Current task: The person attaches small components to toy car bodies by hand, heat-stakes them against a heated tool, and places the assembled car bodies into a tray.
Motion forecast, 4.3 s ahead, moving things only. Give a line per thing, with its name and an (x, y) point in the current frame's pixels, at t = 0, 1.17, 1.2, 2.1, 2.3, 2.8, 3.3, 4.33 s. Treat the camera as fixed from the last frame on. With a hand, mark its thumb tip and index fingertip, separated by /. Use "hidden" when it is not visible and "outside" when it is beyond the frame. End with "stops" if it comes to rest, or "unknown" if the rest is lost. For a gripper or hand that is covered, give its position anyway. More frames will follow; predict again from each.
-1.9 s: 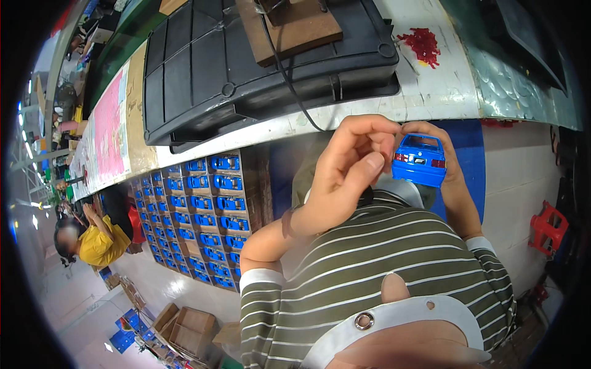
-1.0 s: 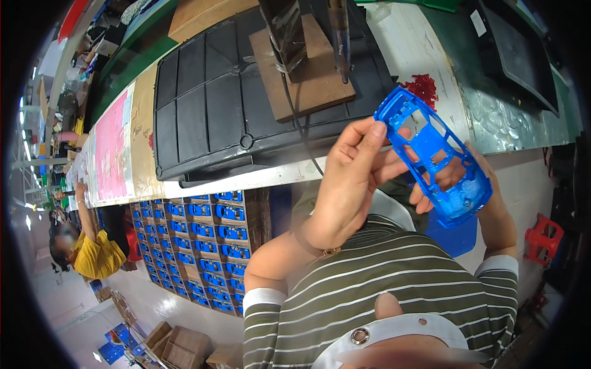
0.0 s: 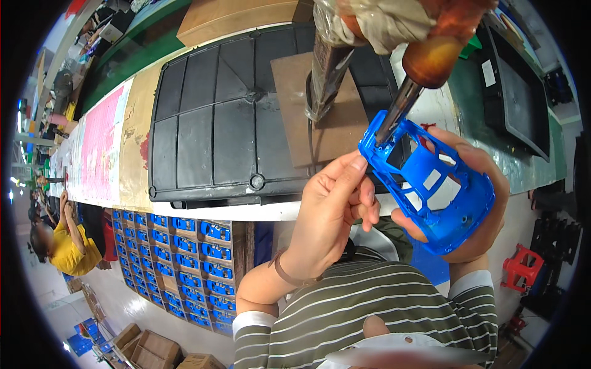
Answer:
right hand: (394, 233)/(456, 153) (405, 221)/(449, 148) (405, 221)/(450, 147) (403, 218)/(453, 151) (402, 219)/(446, 148) (411, 214)/(450, 149) (400, 208)/(462, 139) (410, 205)/(458, 155)

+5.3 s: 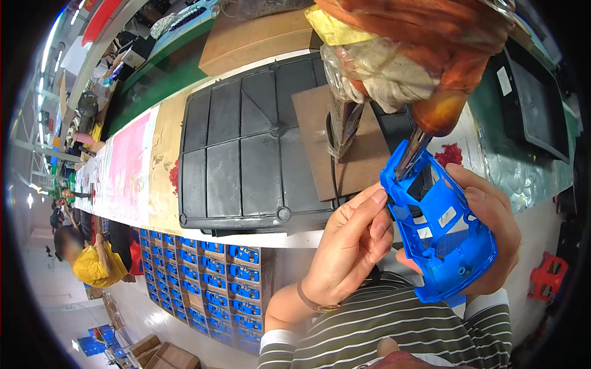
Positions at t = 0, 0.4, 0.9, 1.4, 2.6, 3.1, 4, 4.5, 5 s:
blue toy car body: (439, 221) (442, 223) (442, 223) (435, 215) (368, 326) (198, 339) (192, 309) (193, 304) (193, 304)
left hand: (376, 191)/(395, 180) (376, 191)/(394, 176) (374, 191)/(392, 177) (369, 189)/(389, 182) (324, 335)/(354, 322) (196, 323)/(194, 325) (199, 294)/(196, 304) (199, 306)/(199, 314) (193, 313)/(195, 318)
right hand: (428, 235)/(464, 196) (413, 254)/(473, 185) (415, 251)/(476, 186) (418, 234)/(453, 190) (374, 364)/(353, 335) outside outside outside outside

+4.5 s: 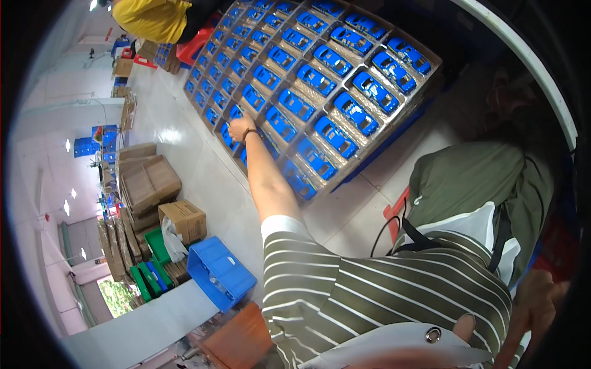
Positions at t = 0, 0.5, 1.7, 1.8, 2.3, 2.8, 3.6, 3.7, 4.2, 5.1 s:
left hand: (244, 116)/(234, 126) (228, 120)/(224, 129) unknown
right hand: (514, 334)/(501, 339) (511, 359)/(499, 358) unknown

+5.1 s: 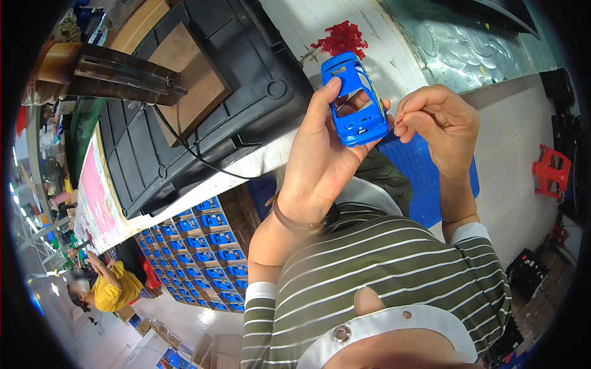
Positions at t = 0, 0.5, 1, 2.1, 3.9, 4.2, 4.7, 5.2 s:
blue toy car body: (354, 99) (352, 98) (352, 99) (386, 101) (221, 98) (211, 92) (212, 96) (207, 98)
small red tail light piece: (395, 125) (382, 121) (381, 116) hidden hidden hidden hidden hidden
left hand: (333, 78)/(357, 86) (330, 78)/(353, 84) (326, 77)/(352, 81) (331, 151)/(311, 104) (173, 129)/(206, 110) (170, 126)/(201, 109) stops
right hand: (405, 111)/(404, 106) (390, 121)/(390, 114) (386, 112)/(395, 103) (413, 102)/(401, 76) (207, 180)/(243, 18) (224, 186)/(215, 10) (226, 202)/(205, 15) (226, 208)/(207, 12)

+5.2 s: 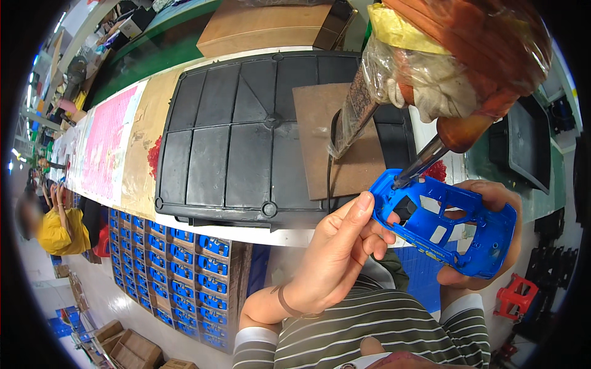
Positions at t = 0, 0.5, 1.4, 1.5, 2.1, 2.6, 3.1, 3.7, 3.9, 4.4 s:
blue toy car body: (442, 222) (443, 222) (445, 221) (445, 218) (434, 232) (423, 276) (412, 290) (433, 270) (436, 264) (420, 273)
small red tail light piece: hidden hidden hidden hidden hidden hidden hidden hidden (156, 167) (131, 176)
left hand: (359, 194)/(390, 204) (358, 191)/(392, 205) (362, 188)/(393, 205) (362, 185)/(394, 198) (370, 204)/(398, 212) (383, 252)/(404, 250) (385, 284)/(395, 246) (143, 177)/(141, 172) (153, 170)/(153, 168) (126, 181)/(131, 176)
right hand: (414, 286)/(478, 185) (417, 286)/(481, 185) (424, 297)/(482, 190) (420, 296)/(471, 190) (412, 288)/(463, 206) (476, 304)/(438, 238) (444, 297)/(414, 254) (459, 272)/(414, 247) (460, 269)/(418, 240) (444, 287)/(410, 254)

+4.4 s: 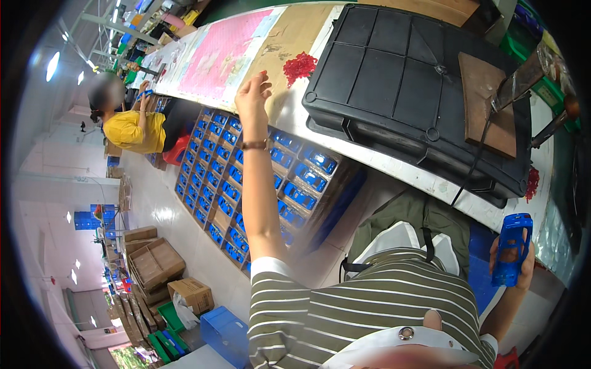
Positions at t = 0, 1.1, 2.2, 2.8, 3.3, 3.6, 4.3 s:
blue toy car body: (512, 249) (504, 253) (496, 271) (495, 272) (497, 274) (503, 263) (518, 242)
small red tail light piece: hidden hidden (495, 278) (494, 281) (505, 281) (516, 263) hidden
small red tail light piece: (265, 73) (479, 233) (493, 266) (494, 264) (502, 269) (497, 256) hidden
left hand: (258, 76)/(265, 74) (479, 217)/(487, 217) (490, 263)/(489, 258) (489, 266)/(489, 260) (499, 272)/(498, 259) (505, 264)/(505, 251) (500, 208)/(506, 191)
right hand: (528, 264)/(505, 233) (501, 283)/(511, 231) (493, 296)/(503, 248) (492, 296)/(501, 252) (490, 298)/(494, 250) (497, 292)/(495, 236) (525, 303)/(534, 216)

